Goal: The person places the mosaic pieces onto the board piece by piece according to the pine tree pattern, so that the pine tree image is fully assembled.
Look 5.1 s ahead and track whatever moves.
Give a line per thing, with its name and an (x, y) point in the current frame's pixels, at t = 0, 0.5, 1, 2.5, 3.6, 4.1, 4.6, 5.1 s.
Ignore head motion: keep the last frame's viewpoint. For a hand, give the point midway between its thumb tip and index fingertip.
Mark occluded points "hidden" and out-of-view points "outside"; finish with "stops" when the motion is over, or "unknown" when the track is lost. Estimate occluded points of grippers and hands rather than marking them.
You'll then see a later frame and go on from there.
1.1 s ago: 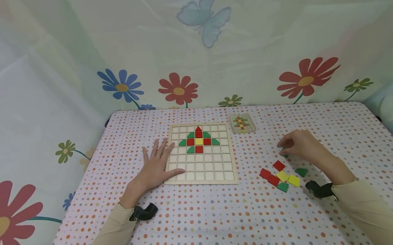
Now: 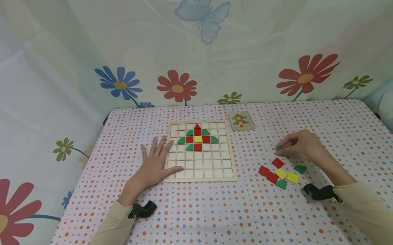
green quarter-circle mosaic piece: (279, 148) (235, 143) (208, 146) stops
green quarter-circle mosaic piece: (300, 169) (300, 169) (300, 169) (300, 169) (300, 169) (307, 180) (305, 178) (303, 176)
right hand: (286, 150) (244, 142) (216, 145) (213, 146) (287, 160) (303, 169) unknown

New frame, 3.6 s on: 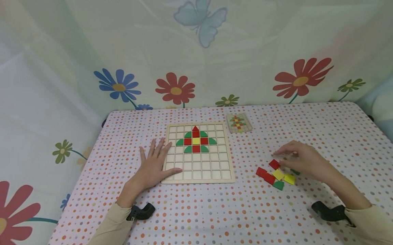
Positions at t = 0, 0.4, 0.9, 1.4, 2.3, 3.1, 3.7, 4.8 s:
green quarter-circle mosaic piece: (295, 171) (303, 181) (301, 179) (300, 177) (230, 151) (180, 156) (180, 159) (179, 159)
right hand: (284, 161) (299, 170) unknown

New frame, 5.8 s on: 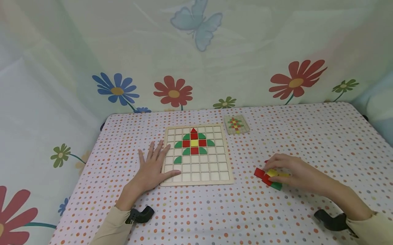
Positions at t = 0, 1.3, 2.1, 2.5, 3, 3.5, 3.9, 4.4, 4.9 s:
red square mosaic piece: (260, 173) (258, 171) (205, 155) (186, 158) stops
right hand: (273, 177) (265, 174) (214, 155) (193, 156) (192, 157) (191, 158) (194, 159) (206, 164) (266, 178)

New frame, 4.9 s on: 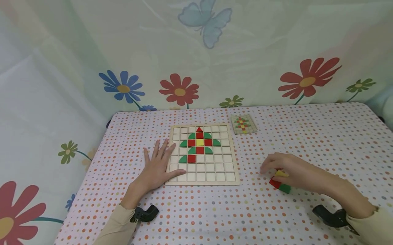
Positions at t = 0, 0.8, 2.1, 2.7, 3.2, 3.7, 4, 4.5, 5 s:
yellow square mosaic piece: (280, 174) (273, 173) (208, 155) (200, 158) stops
right hand: (274, 181) (279, 180) (217, 155) (206, 156) (207, 157) (209, 156) (213, 163) (251, 170) (273, 184)

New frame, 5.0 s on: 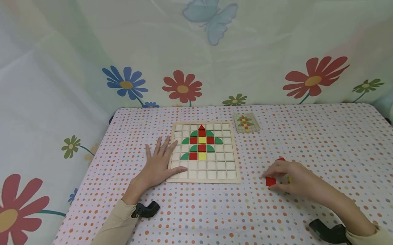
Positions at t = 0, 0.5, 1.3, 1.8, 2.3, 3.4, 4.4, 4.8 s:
red square mosaic piece: (271, 181) (269, 181) (262, 179) (216, 156) (211, 156) stops
right hand: (274, 184) (276, 183) (267, 181) (225, 157) (218, 155) (218, 156) (288, 189) (293, 191)

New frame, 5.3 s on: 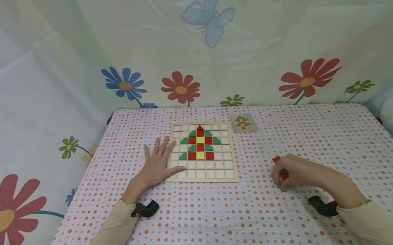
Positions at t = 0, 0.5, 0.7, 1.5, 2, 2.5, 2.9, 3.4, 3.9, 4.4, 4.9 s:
green quarter-circle mosaic piece: (279, 185) (276, 187) (265, 182) (219, 155) stops
red square mosaic piece: (277, 160) (277, 160) (277, 160) (277, 160) (277, 160) (277, 160) (277, 160) (278, 160) (279, 160) (280, 160) (262, 153)
right hand: (289, 189) (284, 190) (272, 186) (225, 153) (224, 154) (223, 154) (224, 155) (257, 155) (284, 163) (285, 162) (268, 155)

